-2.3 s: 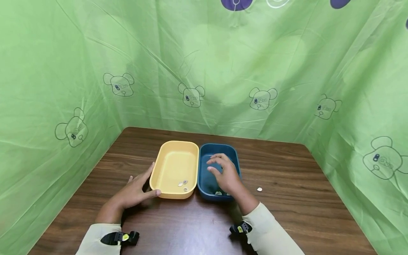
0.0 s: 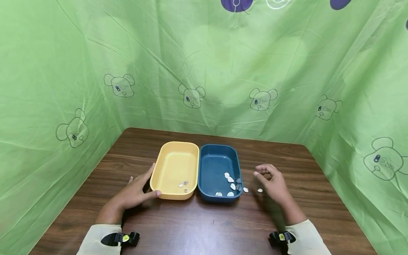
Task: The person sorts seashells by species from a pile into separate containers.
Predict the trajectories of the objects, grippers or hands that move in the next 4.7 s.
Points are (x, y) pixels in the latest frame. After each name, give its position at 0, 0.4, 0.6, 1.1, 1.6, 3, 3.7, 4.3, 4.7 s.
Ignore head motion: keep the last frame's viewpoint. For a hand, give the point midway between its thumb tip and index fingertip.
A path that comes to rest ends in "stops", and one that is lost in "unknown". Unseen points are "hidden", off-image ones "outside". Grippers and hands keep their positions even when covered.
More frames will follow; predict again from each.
small white seashell: (260, 190) (260, 190) (260, 190) (260, 190) (260, 190) (260, 188) (260, 185) (258, 177) (256, 174)
right hand: (255, 172) (258, 176) (259, 178) (259, 187) (259, 191) (260, 190) (259, 187) (258, 180) (254, 175)

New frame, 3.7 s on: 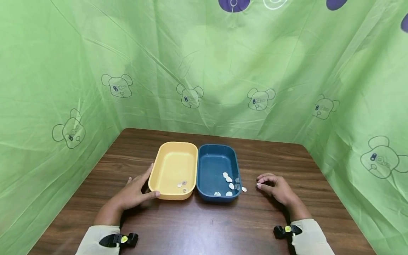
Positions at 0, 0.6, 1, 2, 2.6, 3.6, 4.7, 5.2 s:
small white seashell: (259, 185) (257, 177) (254, 174) (231, 166) (215, 164) (194, 169) hidden hidden
right hand: (258, 186) (256, 179) (252, 175) (229, 166) (212, 164) (191, 171) (190, 169) (198, 168)

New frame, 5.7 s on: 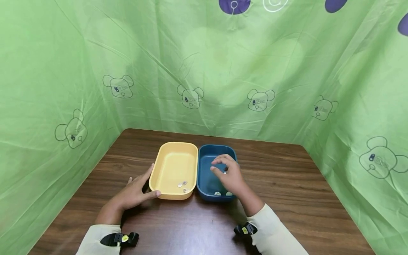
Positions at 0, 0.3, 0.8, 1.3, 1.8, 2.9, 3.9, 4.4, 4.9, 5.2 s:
white oval seashell: (244, 189) (244, 189) (244, 189) (244, 189) (244, 189) (244, 189) (244, 189) (245, 188) (247, 184) (249, 181)
right hand: (210, 167) (222, 166) (239, 165) (247, 170) (249, 175) (244, 189) (244, 191) (245, 190) (247, 187) (250, 183)

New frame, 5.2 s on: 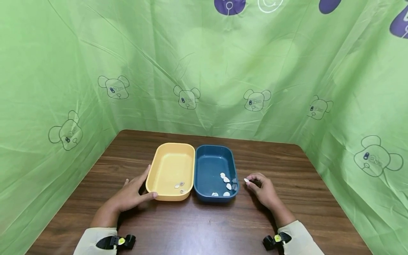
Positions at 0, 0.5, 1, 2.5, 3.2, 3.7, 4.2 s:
white oval seashell: (246, 181) (248, 174) (246, 167) (205, 161) (191, 169) (177, 188) (177, 188)
right hand: (247, 183) (248, 177) (246, 170) (204, 163) (189, 170) (192, 169) (198, 168)

